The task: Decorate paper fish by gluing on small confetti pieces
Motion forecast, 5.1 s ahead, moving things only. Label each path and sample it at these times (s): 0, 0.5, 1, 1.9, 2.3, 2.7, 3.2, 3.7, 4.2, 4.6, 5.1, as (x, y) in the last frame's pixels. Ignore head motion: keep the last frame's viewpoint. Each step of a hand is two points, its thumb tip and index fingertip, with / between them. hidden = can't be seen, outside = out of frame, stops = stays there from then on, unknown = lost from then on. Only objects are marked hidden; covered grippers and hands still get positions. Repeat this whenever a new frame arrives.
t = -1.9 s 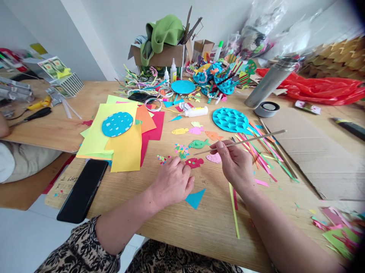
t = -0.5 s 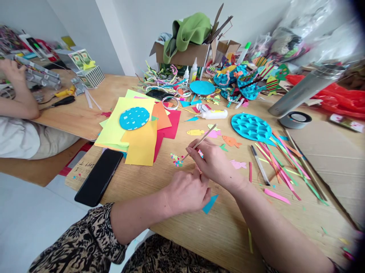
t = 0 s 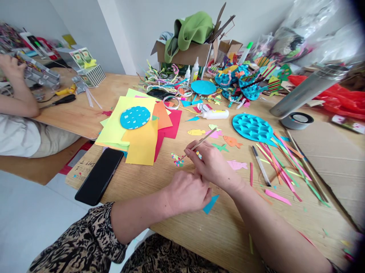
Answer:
thin wooden stick: (199, 143) (229, 131) (258, 158) (246, 162) (245, 162) (245, 162) (245, 162) (251, 158) (269, 157) (268, 157) (263, 145)
left hand: (210, 189)/(203, 184) (210, 188)/(203, 175) (209, 188)/(202, 176) (209, 188)/(201, 179) (209, 189)/(201, 179) (203, 181)/(202, 176) (200, 180)/(205, 172) (201, 180)/(204, 172) (200, 181)/(207, 171) (199, 180)/(203, 173) (202, 185)/(204, 172)
right hand: (186, 150)/(187, 157) (205, 139)/(204, 147) (231, 160)/(227, 166) (224, 165)/(221, 169) (222, 165)/(221, 169) (222, 164)/(221, 168) (223, 165)/(221, 169) (227, 161)/(225, 166) (242, 154)/(237, 161) (243, 153)/(237, 160) (230, 148)/(226, 153)

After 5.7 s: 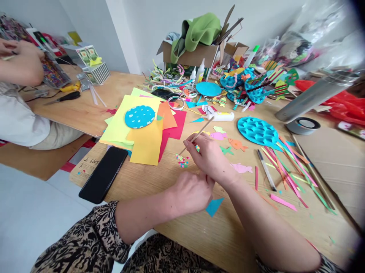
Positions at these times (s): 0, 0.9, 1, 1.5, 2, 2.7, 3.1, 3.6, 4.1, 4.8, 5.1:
thin wooden stick: (197, 136) (193, 135) (193, 136) (257, 135) (265, 161) (259, 161) (258, 162) (254, 164) stops
left hand: (206, 187)/(207, 182) (206, 186)/(207, 183) (206, 186)/(207, 182) (205, 186)/(208, 175) (205, 186)/(207, 174) (204, 185)/(207, 175) (204, 185)/(207, 175) (204, 185)/(210, 173) (204, 182)/(212, 171) (209, 184)/(218, 174) (210, 183)/(219, 174)
right hand: (186, 142)/(188, 150) (183, 142)/(186, 150) (184, 142)/(187, 150) (227, 142)/(225, 151) (241, 163)/(237, 169) (237, 164)/(236, 171) (237, 164)/(236, 171) stops

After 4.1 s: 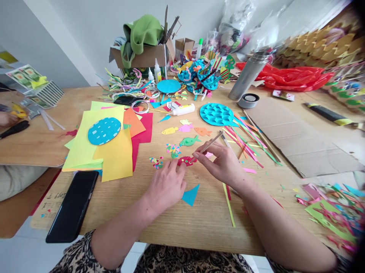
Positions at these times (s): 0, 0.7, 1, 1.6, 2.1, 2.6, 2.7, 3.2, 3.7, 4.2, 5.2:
thin wooden stick: (207, 146) (208, 146) (208, 146) (224, 135) (224, 134) (180, 128) (168, 136) (165, 141) (163, 145) (166, 140) (210, 121)
left hand: (179, 176)/(185, 164) (184, 177)/(190, 164) (185, 176)/(191, 164) (183, 176)/(190, 165) (182, 178)/(185, 170) (182, 180)/(183, 179) (183, 181)/(184, 177) (183, 181)/(186, 174) (182, 182)/(186, 177) (183, 180)/(185, 174) (183, 180)/(183, 179)
right hand: (194, 154)/(196, 158) (194, 154)/(196, 158) (194, 153)/(197, 158) (207, 140)/(208, 148) (205, 140)/(205, 147) (165, 141)/(168, 148) (158, 146)/(162, 154) (155, 152)/(159, 158) (153, 155)/(157, 162) (154, 151)/(158, 158) (188, 128)/(189, 137)

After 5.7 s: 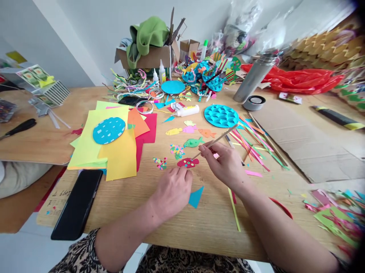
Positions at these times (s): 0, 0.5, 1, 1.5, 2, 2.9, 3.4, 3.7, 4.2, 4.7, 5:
right hand: (201, 148)/(200, 154) (200, 149)/(198, 155) (200, 149)/(199, 155) (199, 149)/(198, 155) (200, 147)/(200, 154) (204, 143)/(203, 150) (204, 143)/(203, 151) (206, 140)/(205, 149) (208, 138)/(206, 148) (209, 137)/(207, 147) (210, 136)/(209, 147)

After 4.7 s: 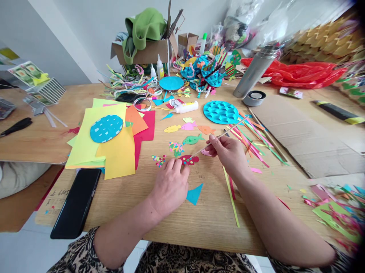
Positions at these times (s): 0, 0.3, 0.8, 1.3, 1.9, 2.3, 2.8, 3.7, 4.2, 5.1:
thin wooden stick: (220, 137) (220, 137) (219, 137) (218, 137) (243, 151) (227, 208) (218, 210) stops
left hand: (185, 179)/(187, 170) (184, 178)/(187, 171) (184, 178)/(187, 170) (184, 178)/(188, 170) (176, 174)/(184, 165) (174, 170)/(183, 164) (173, 168)/(182, 161) (174, 169)/(182, 162) (174, 169)/(182, 160) (179, 156)/(175, 148)
right hand: (208, 134)/(206, 144) (209, 133)/(208, 144) (208, 134)/(206, 144) (208, 135)/(206, 145) (221, 146)/(212, 142) (226, 197)/(215, 188) (222, 190)/(212, 184) (197, 158)/(198, 156) (201, 157)/(199, 159) (196, 156)/(202, 158)

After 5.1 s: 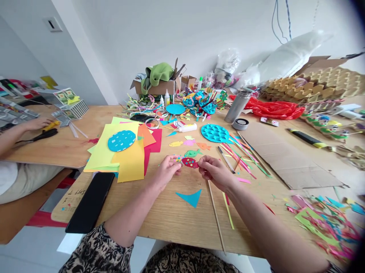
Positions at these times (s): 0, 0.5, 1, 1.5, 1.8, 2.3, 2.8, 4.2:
red paper fish: (190, 162) (184, 166) (182, 165) (161, 148) (168, 150) (174, 153) (175, 155) (173, 158)
left hand: (182, 164)/(179, 158) (180, 163)/(176, 155) (177, 162)/(174, 152) (157, 148)/(149, 141) (163, 150)/(156, 142) (167, 152)/(161, 144) (169, 153)/(163, 144) (170, 156)/(164, 147)
right hand: (196, 162)/(201, 166) (193, 165)/(196, 169) (193, 165)/(190, 167) (192, 163)/(189, 154) (194, 152)/(194, 157) (182, 153)/(182, 156) (182, 154)/(183, 157) (196, 129)/(193, 128)

